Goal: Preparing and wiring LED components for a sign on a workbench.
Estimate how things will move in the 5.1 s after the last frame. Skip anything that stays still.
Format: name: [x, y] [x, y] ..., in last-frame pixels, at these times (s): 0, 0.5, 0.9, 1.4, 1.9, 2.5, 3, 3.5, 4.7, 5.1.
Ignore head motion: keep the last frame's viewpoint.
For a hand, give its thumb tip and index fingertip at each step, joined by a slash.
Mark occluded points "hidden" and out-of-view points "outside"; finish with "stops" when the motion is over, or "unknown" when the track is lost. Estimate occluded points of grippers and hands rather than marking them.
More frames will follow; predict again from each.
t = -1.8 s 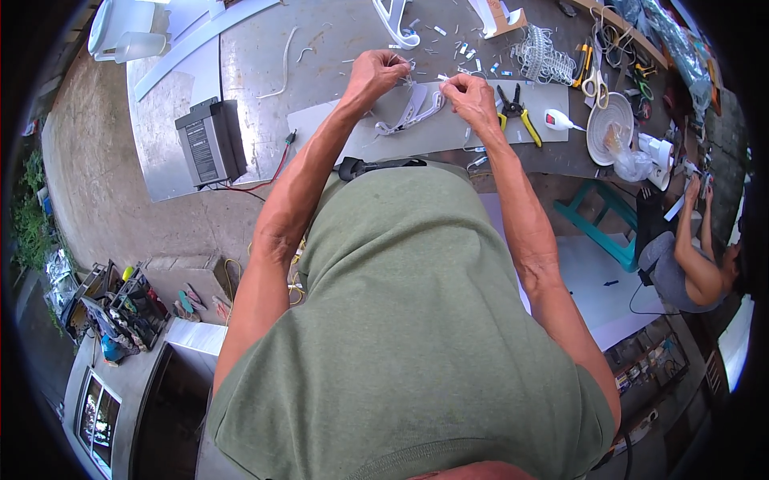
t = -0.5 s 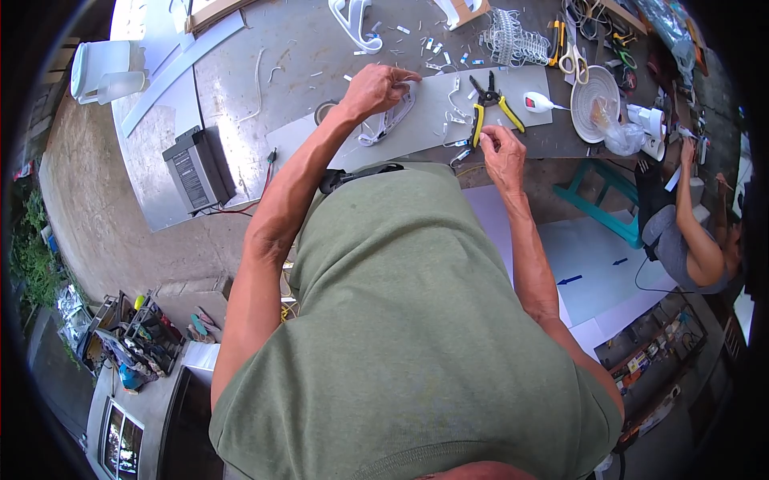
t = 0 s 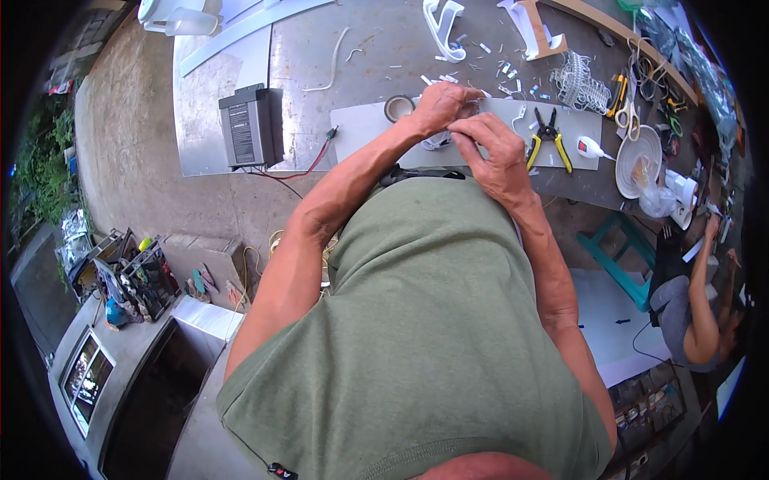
cream-handled scissors: [628, 108] [628, 108] [628, 108] [628, 108] [631, 106] [683, 131] [540, 161] [540, 158] [548, 163] [537, 165]
white sign letter with LED wiring: [440, 137] [440, 136] [454, 124] [454, 124] [454, 124] [453, 124] [454, 131] [462, 137] [482, 120] [463, 120]
thin white wire with split ends: hidden hidden [345, 89] [346, 55] [331, 74] stops
left hand: [472, 109]/[482, 94] [461, 100]/[458, 85] [383, 49]/[398, 51] [356, 63]/[341, 39] [465, 97]/[478, 90] [454, 87]/[463, 87] [459, 96]/[464, 96] [474, 108]/[478, 110] [464, 93]/[468, 95] [453, 93]/[458, 95]
right hand: [462, 134]/[461, 125] [431, 77]/[427, 68] [534, 111]/[529, 108] [639, 129]/[641, 124] [624, 118]/[635, 117] [673, 166]/[673, 134] [545, 194]/[545, 163] [552, 184]/[549, 157] [549, 190]/[545, 161] [535, 191]/[536, 161]

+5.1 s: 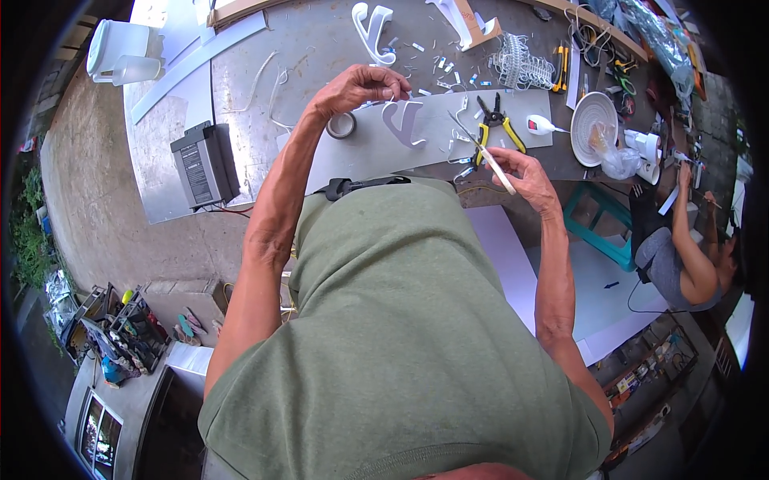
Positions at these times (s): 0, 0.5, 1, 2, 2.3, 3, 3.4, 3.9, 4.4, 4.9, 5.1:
cream-handled scissors: [485, 154] [480, 154] [463, 148] [481, 144] [492, 151] [482, 156] [479, 149] [477, 146] [475, 149] [469, 150] [469, 150]
white sign letter with LED wiring: [405, 122] [400, 116] [399, 119] [431, 119] [417, 124] [422, 117] stops
left hand: [393, 97]/[398, 99] [389, 87]/[393, 91] [377, 91]/[383, 88] [454, 100]/[445, 105] [447, 105]/[444, 109] [437, 102]/[441, 98] [440, 101]/[443, 99] [440, 102]/[446, 98] [414, 113]/[437, 92] [425, 121]/[442, 99] [424, 119]/[441, 98]
right hand: [492, 179]/[488, 149] [485, 181]/[482, 150] [472, 178]/[472, 143] [486, 171]/[480, 148] [495, 176]/[491, 156] [486, 175]/[483, 158] [487, 170]/[482, 154] [490, 168]/[481, 152] [484, 171]/[480, 151] stops

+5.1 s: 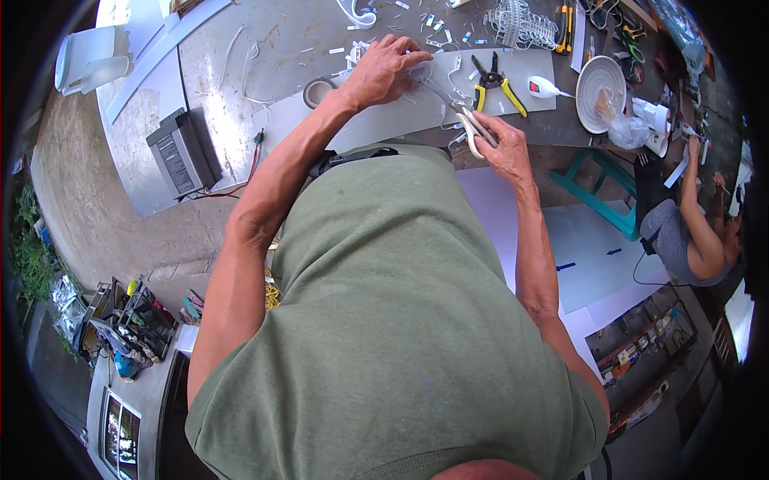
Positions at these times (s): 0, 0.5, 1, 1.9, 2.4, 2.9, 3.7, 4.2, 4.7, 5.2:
cream-handled scissors: [464, 114] [463, 113] [471, 115] [481, 59] stops
white sign letter with LED wiring: [408, 74] [408, 74] [408, 74] [384, 73] [387, 71] [374, 81] [375, 85] [375, 86] [375, 88] [337, 72]
right hand: [477, 138]/[476, 113] [474, 137]/[473, 114] [476, 133]/[476, 114] [425, 97]/[420, 87] [413, 83]/[414, 79] [417, 72]/[418, 61] [415, 72]/[416, 65] [410, 70]/[413, 66] [405, 71]/[410, 66] [431, 52]/[436, 49]

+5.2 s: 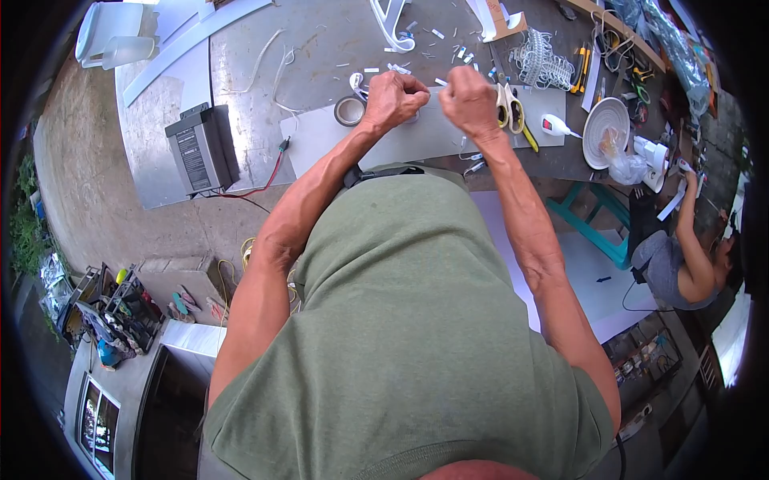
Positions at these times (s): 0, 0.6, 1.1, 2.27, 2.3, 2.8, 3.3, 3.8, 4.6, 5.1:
white sign letter with LED wiring: [365, 90] [400, 115] [399, 112] [399, 116] [399, 116] [394, 117] [385, 106] stops
thin white wire with split ends: [275, 82] [275, 82] [275, 82] [275, 82] [275, 82] [275, 82] [275, 82] [277, 72] [366, 118] [429, 134]
left hand: [426, 96]/[423, 91] [424, 87]/[418, 87] [429, 95]/[428, 90] [427, 96]/[421, 92] [426, 96]/[420, 92] [425, 93]/[419, 89] [341, 78]/[329, 68] [294, 70]/[285, 69] [386, 102]/[389, 101] [432, 130]/[425, 119]
right hand: [457, 83]/[463, 80] [423, 113]/[431, 100] [440, 99]/[441, 94] [434, 99]/[436, 96] [434, 98]/[436, 97] [503, 58]/[507, 56] [483, 66]/[479, 56] [458, 74]/[454, 65] [421, 86]/[418, 72] [442, 114]/[441, 107]

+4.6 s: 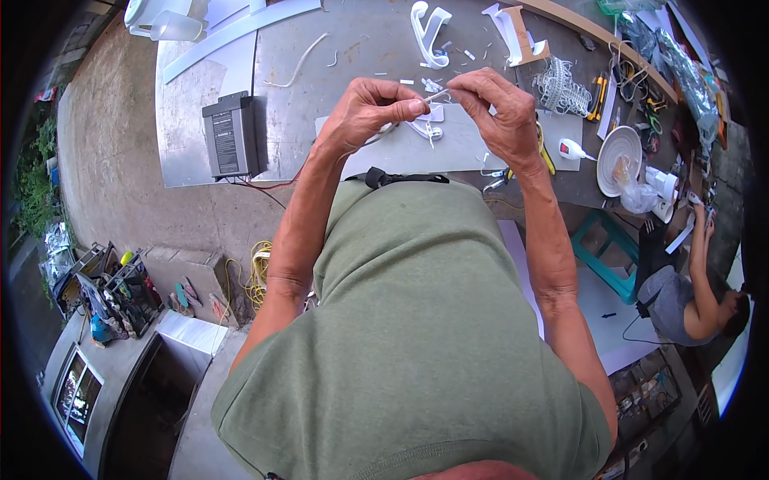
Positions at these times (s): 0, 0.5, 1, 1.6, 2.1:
white sign letter with LED wiring: [425, 121] [426, 120] [426, 119] [422, 132] [404, 143]
thin white wire with split ends: [411, 108] [466, 130] [468, 175] [455, 156] [446, 128]
left hand: [423, 106]/[424, 108] [462, 137]/[455, 128] [420, 138]/[434, 131] [441, 122]/[438, 118] [445, 121]/[441, 117]
right hand: [455, 95]/[454, 83] [472, 123]/[472, 116] [495, 192]/[493, 186] [474, 154]/[474, 149] [459, 125]/[457, 120]

